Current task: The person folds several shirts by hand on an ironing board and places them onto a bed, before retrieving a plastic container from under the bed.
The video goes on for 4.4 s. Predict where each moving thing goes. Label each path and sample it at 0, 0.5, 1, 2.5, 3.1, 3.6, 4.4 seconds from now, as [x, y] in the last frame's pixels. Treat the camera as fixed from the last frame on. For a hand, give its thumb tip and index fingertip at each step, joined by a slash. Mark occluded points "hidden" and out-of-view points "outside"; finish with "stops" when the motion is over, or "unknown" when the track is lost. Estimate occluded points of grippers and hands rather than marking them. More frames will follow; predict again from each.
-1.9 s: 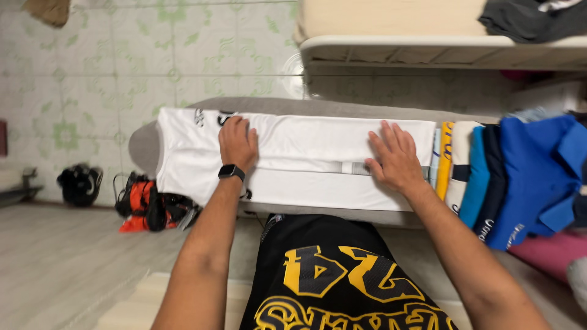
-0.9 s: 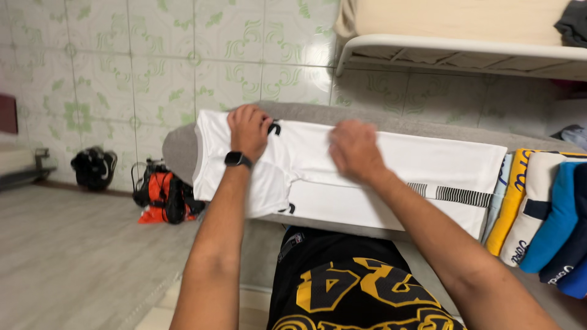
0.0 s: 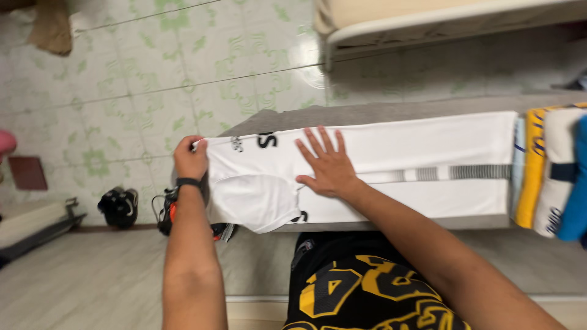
left hand: [203, 140]/[199, 138] [242, 157]/[218, 138] [238, 161]/[216, 136] [416, 183]/[404, 136] [392, 230]/[387, 207] [301, 223]/[292, 213] [233, 152]/[224, 134]
right hand: [296, 178]/[299, 140] [272, 186]/[256, 155] [403, 165]/[443, 139] [424, 172]/[459, 119] [404, 192]/[398, 150] [403, 190]/[397, 151] [253, 181]/[263, 149]

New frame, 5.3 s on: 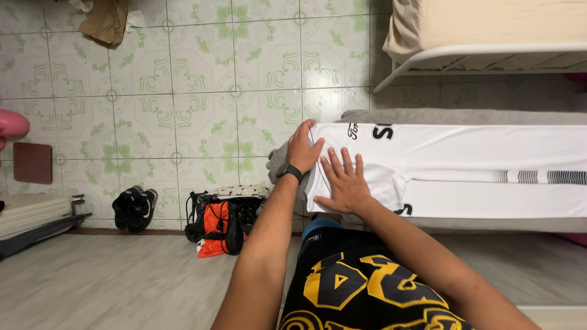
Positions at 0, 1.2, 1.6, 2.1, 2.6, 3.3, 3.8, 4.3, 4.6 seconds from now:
left hand: [323, 137]/[315, 122] [366, 167]/[348, 139] [378, 177]/[352, 153] [375, 189]/[347, 171] [381, 185]/[350, 173] [388, 191]/[358, 174] [385, 192]/[356, 174] [367, 201]/[337, 183] [358, 211]/[345, 195]
right hand: [315, 198]/[324, 157] [403, 183]/[397, 148] [443, 185]/[428, 152] [477, 179]/[466, 143] [463, 188]/[444, 150] [511, 160]/[519, 125] [563, 146]/outside [530, 160]/[561, 129] [467, 200]/[469, 183]

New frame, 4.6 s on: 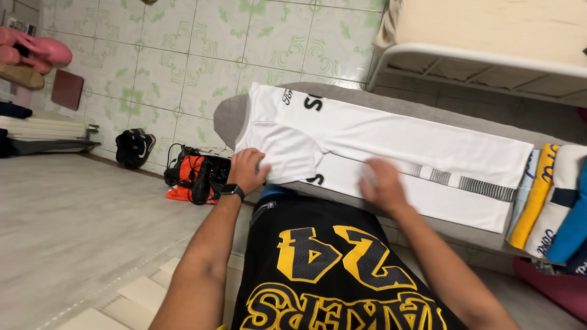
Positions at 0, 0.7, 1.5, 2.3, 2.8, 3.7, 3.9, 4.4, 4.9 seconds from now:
white T-shirt with black print: [376, 154] [372, 156] [372, 158] [365, 155] [364, 153] [364, 153] [364, 153] [364, 153] [367, 157]
left hand: [268, 169]/[262, 152] [262, 165]/[264, 162] [274, 121]/[267, 109] [274, 130]/[269, 111] [261, 144]/[262, 138] [267, 159]/[271, 140] [264, 157]/[268, 139] [266, 160]/[268, 143] [268, 131]/[265, 109]
right hand: [363, 180]/[367, 163] [311, 178]/[303, 165] [313, 124]/[325, 114] [288, 153]/[301, 143] [309, 158]/[307, 149] [276, 175]/[274, 150] [274, 179]/[273, 151] [280, 173]/[276, 149] [315, 129]/[338, 115]

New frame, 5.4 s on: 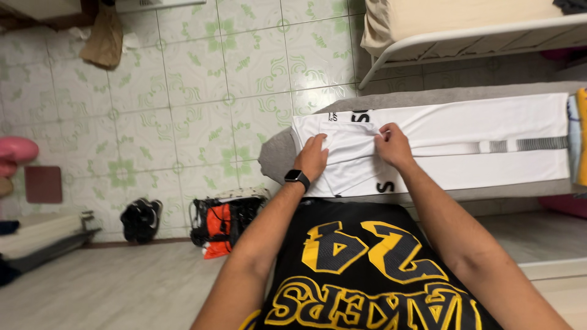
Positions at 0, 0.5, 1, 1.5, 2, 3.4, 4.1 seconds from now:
white T-shirt with black print: [429, 147] [430, 145] [434, 148] [431, 150] [431, 150] [464, 142] [453, 141]
left hand: [327, 151]/[325, 136] [324, 154]/[323, 131] [315, 125]/[308, 114] [344, 117]/[344, 111] [442, 143]/[423, 112] [550, 106]/[566, 99] [536, 101]/[537, 97]
right hand: [376, 138]/[380, 135] [374, 144]/[372, 136] [413, 140]/[421, 122] [401, 147]/[409, 117] [460, 133]/[470, 105] [551, 172]/[581, 167] [541, 182]/[544, 176]

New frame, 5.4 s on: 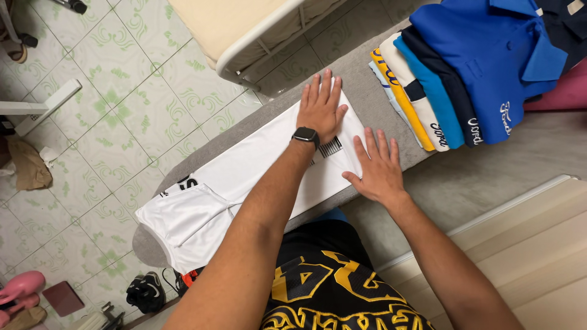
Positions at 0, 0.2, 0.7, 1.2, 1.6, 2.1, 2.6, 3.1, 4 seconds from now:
white T-shirt with black print: [257, 176] [257, 176] [262, 179] [230, 199] [210, 208] stops
left hand: [345, 106]/[336, 77] [340, 101]/[336, 73] [320, 102]/[339, 86] [269, 127]/[274, 129] [204, 175]/[205, 175] [207, 214]/[208, 207] [233, 247]/[224, 236] [238, 250]/[230, 241] [238, 245]/[236, 240]
right hand: [344, 173]/[358, 136] [350, 174]/[366, 141] [359, 167]/[373, 160] [306, 207]/[311, 202] [242, 242]/[235, 237] [249, 251]/[243, 247] [295, 218]/[295, 212] [272, 205]/[274, 198] [193, 178]/[199, 171]

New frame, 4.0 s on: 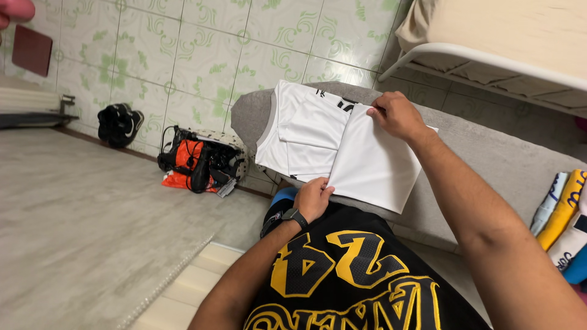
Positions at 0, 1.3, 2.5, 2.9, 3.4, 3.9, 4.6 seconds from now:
white T-shirt with black print: [344, 147] [345, 146] [362, 159] [358, 153] [362, 148] [357, 143] [357, 143]
left hand: [333, 188]/[329, 183] [330, 192]/[334, 183] [391, 213]/[394, 212] [389, 211]/[389, 211] [395, 213]/[396, 213] [382, 168]/[383, 143] [387, 143]/[388, 110]
right hand: [369, 112]/[374, 111] [360, 209]/[363, 183] [440, 158]/[444, 147] [433, 134]/[432, 130] [442, 133]/[441, 132] [387, 145]/[399, 124] [378, 190]/[408, 171]

